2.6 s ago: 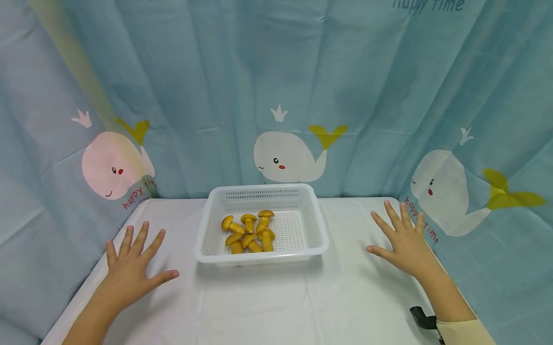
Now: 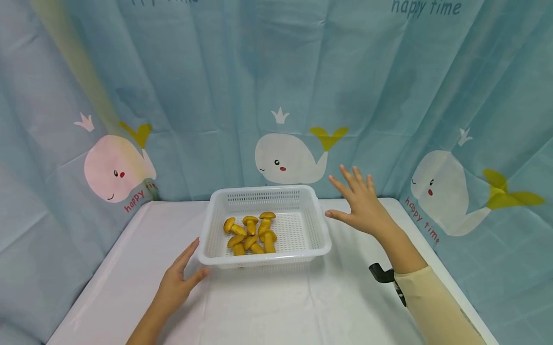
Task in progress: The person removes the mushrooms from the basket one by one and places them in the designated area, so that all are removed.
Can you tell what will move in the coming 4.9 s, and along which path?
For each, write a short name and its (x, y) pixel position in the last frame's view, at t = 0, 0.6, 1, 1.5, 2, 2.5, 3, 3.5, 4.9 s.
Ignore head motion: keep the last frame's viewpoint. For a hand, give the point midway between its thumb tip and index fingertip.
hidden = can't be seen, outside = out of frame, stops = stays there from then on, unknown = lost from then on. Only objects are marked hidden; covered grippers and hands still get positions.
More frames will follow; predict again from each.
yellow mushroom: (266, 221) (266, 221) (266, 221) (266, 221) (266, 221) (266, 221) (266, 221) (266, 220) (269, 204)
right hand: (324, 197) (306, 186) (287, 176) (269, 177) (262, 185) (260, 197) (261, 210) (262, 216) (265, 197)

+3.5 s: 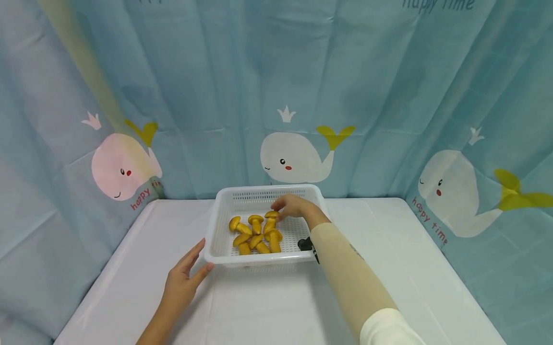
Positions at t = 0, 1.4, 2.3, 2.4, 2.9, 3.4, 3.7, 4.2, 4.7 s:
yellow mushroom: (271, 219) (275, 204) (299, 216) (303, 218) (325, 216) (344, 214) (349, 218) (347, 227) (346, 233)
right hand: (268, 216) (271, 196) (299, 209) (303, 212) (326, 211) (345, 208) (347, 211) (345, 219) (345, 225)

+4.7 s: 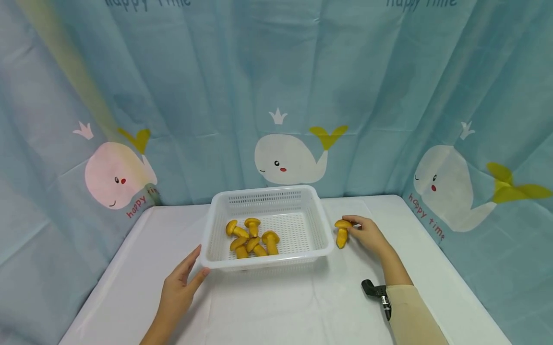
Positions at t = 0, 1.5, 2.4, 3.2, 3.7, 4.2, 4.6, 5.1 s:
right hand: (342, 224) (346, 216) (334, 210) (312, 199) (290, 187) (270, 185) (260, 190) (247, 196)

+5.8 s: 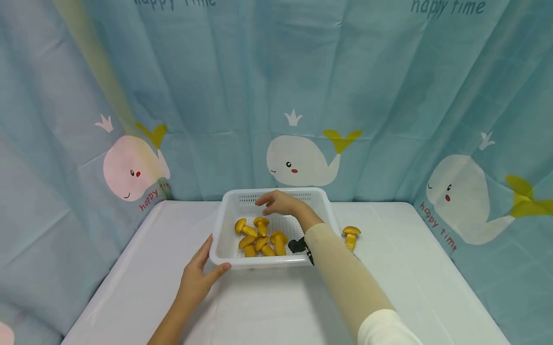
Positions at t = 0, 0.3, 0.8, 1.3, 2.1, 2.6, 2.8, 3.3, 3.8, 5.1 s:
yellow mushroom: (261, 225) (261, 225) (261, 225) (260, 226) (257, 207) (270, 205) (275, 210) (288, 219) (303, 230) (330, 242)
right hand: (253, 210) (252, 214) (254, 223) (254, 224) (250, 202) (261, 199) (267, 203) (281, 211) (296, 223) (326, 233)

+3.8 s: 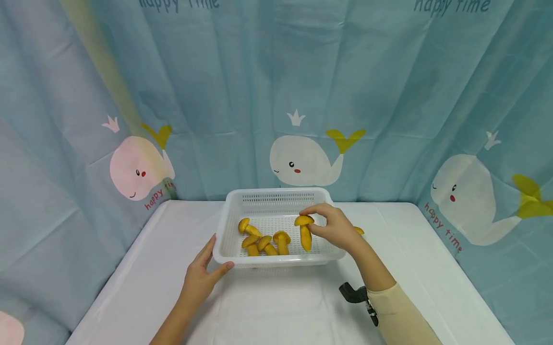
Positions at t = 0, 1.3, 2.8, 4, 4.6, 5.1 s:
yellow mushroom: (305, 230) (333, 242) (375, 230) (375, 241) stops
right hand: (299, 222) (328, 232) (372, 223) (373, 234) stops

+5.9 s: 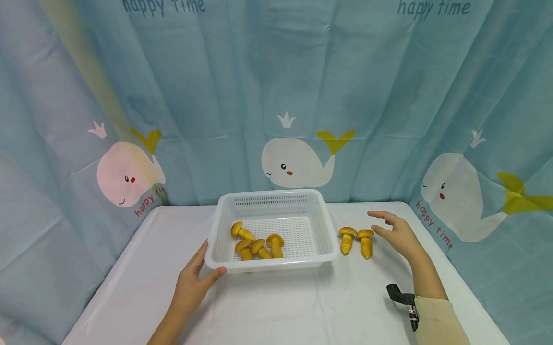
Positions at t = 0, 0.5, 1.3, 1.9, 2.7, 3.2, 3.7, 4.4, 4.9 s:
right hand: (366, 221) (357, 216) (325, 221) (288, 206) (243, 196) (231, 208) (227, 221) (228, 230) (228, 229)

